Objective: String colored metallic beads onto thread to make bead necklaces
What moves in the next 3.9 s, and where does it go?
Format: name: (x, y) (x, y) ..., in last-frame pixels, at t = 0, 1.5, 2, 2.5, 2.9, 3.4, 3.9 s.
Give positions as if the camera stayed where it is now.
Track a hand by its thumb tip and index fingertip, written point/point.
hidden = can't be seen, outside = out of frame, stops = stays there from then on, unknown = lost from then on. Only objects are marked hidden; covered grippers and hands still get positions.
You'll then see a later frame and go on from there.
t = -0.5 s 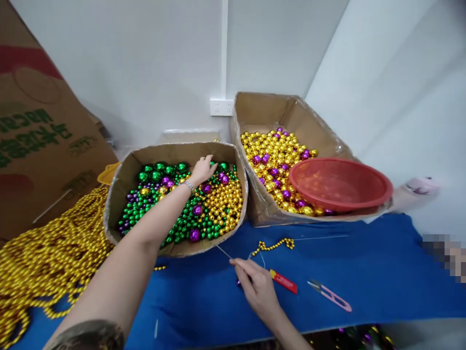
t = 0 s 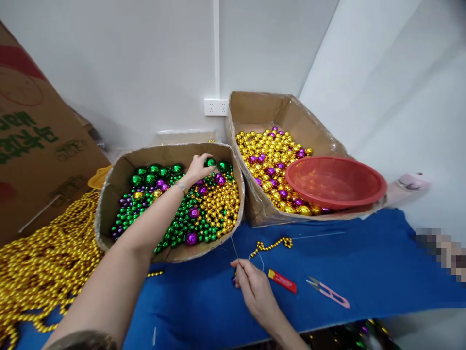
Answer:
long beading needle: (235, 249) (220, 274) (213, 254) (222, 251) (225, 249) (221, 252) (213, 253)
large green bead: (210, 163) (203, 261) (225, 264) (230, 259) (233, 261) (228, 261) (223, 263)
small gold bead: hidden hidden hidden hidden hidden (203, 232) (198, 241)
left hand: (215, 168)/(212, 158) (207, 276)/(198, 242) (179, 239)/(180, 230) (197, 229)/(200, 227) (208, 221)/(214, 221) (202, 230)/(205, 226) (196, 237)/(202, 236)
right hand: (239, 267)/(231, 264) (230, 288)/(220, 283) (237, 287)/(230, 284) (241, 282)/(235, 280) (243, 283)/(237, 282) (240, 285)/(234, 285) (236, 286)/(230, 285)

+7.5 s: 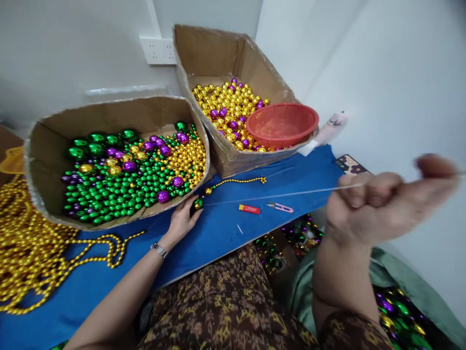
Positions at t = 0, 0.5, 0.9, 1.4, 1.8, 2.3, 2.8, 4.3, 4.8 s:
long beading needle: hidden hidden hidden (225, 200) (215, 201) (203, 204) (189, 208) (195, 219) (197, 221)
large purple bead: (163, 196) (163, 196) (163, 196) (163, 196) (163, 196) (164, 197) (160, 192) (173, 214) (174, 216)
left hand: (201, 208)/(199, 195) (200, 208)/(198, 195) (199, 210)/(197, 195) (158, 207)/(165, 199) (130, 167)/(124, 163) (166, 194)/(167, 188) (155, 185)/(163, 182) (176, 218)/(174, 204) (176, 221)/(175, 206)

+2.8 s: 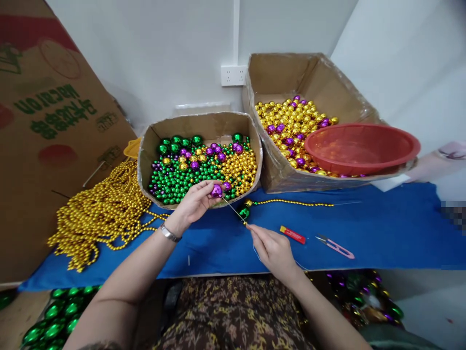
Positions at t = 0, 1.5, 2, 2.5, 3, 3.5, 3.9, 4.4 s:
long beading needle: (236, 212) (239, 224) (240, 226) (239, 227) (240, 228) (235, 215) stops
large purple bead: (216, 191) (224, 213) (224, 215) (224, 216) (232, 221) (244, 225) stops
left hand: (216, 184)/(220, 183) (227, 217)/(227, 204) (227, 220)/(227, 206) (227, 221)/(226, 207) (231, 224)/(234, 210) (199, 190)/(201, 190) (213, 193)/(217, 192) (218, 200)/(224, 198)
right hand: (254, 234)/(246, 226) (253, 236)/(244, 230) (254, 239)/(246, 233) (252, 240)/(243, 235) (250, 238)/(241, 233) (253, 236)/(246, 230) stops

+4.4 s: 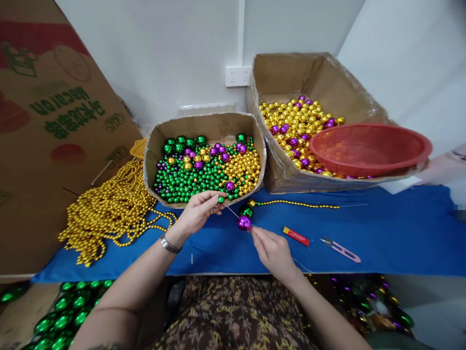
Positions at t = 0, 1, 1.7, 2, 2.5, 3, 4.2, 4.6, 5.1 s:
long beading needle: (235, 215) (233, 206) (233, 208) (235, 206) (233, 210) (234, 212) (241, 221) (241, 216) (245, 214)
large purple bead: (244, 224) (245, 219) (244, 223) (248, 221) (245, 223) (245, 223) (246, 228) (250, 229) (254, 228)
small green bead: (221, 200) (237, 211) (236, 213) (240, 211) (236, 214) (236, 214) (239, 219) (244, 221) (248, 219)
large gold bead: hidden (213, 197) (217, 194) (219, 198) (216, 198) (220, 202) (229, 211) (236, 211) (239, 208)
left hand: (221, 199)/(227, 197) (216, 187)/(219, 185) (213, 183)/(220, 186) (224, 200)/(221, 188) (227, 206)/(223, 192) (229, 211)/(229, 193) (230, 216)/(229, 199) (211, 189)/(213, 182) (193, 177)/(196, 175)
right hand: (255, 233)/(248, 231) (254, 231)/(248, 227) (253, 235)/(247, 231) (257, 233)/(250, 228) (257, 234)/(251, 230) (258, 233)/(252, 228) (253, 233)/(249, 226) (256, 234)/(253, 224) (261, 233)/(257, 223)

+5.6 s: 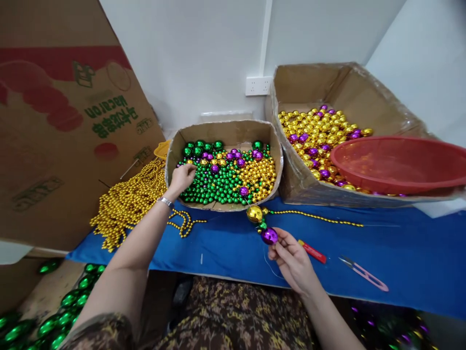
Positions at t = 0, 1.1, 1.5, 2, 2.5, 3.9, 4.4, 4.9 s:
long beading needle: (260, 223) (237, 205) (237, 205) (245, 232) (254, 215) (357, 181) (318, 185) (310, 193)
large purple bead: (269, 236) (260, 233) (260, 233) (254, 245) (243, 231) stops
small green bead: (263, 226) (252, 223) (253, 223) (244, 228) (235, 234) stops
large gold bead: (254, 215) (243, 212) (242, 213) (247, 235) (235, 252) stops
small purple bead: hidden (225, 191) (230, 197) hidden hidden (245, 262) stops
left hand: (195, 172)/(198, 171) (226, 190)/(228, 189) (230, 196)/(233, 194) (244, 226)/(244, 226) (251, 207)/(252, 206) (191, 171)/(188, 170) unknown
right hand: (276, 241)/(272, 230) (269, 237)/(264, 228) (269, 237)/(265, 228) (259, 249)/(256, 238) (259, 225)/(252, 226) (337, 208)/(325, 210) (311, 207)/(300, 209) (304, 212)/(295, 214)

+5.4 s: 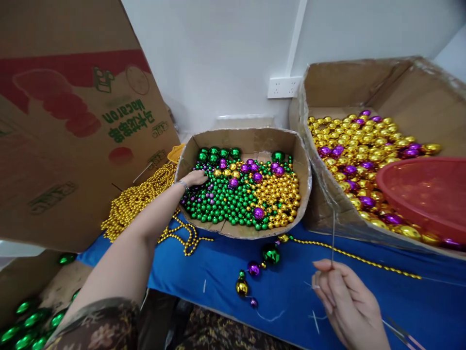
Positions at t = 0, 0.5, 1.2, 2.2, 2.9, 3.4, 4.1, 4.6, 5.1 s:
long beading needle: (333, 236) (318, 233) (325, 247) (316, 260) (391, 270) outside (298, 249) (273, 250) (276, 260)
large green bead: hidden hidden hidden hidden hidden (210, 167) (221, 157) (243, 221) (241, 227)
left hand: (209, 177)/(205, 178) (213, 173)/(211, 176) (207, 196)/(215, 189) (247, 198)/(246, 202) (250, 273)/(257, 274) (246, 212)/(245, 212) (221, 154)/(220, 150) (237, 211)/(242, 206) (235, 218)/(241, 208)
right hand: (329, 266)/(314, 263) (315, 263)/(303, 260) (323, 283)/(309, 276) (329, 305)/(312, 290) unknown

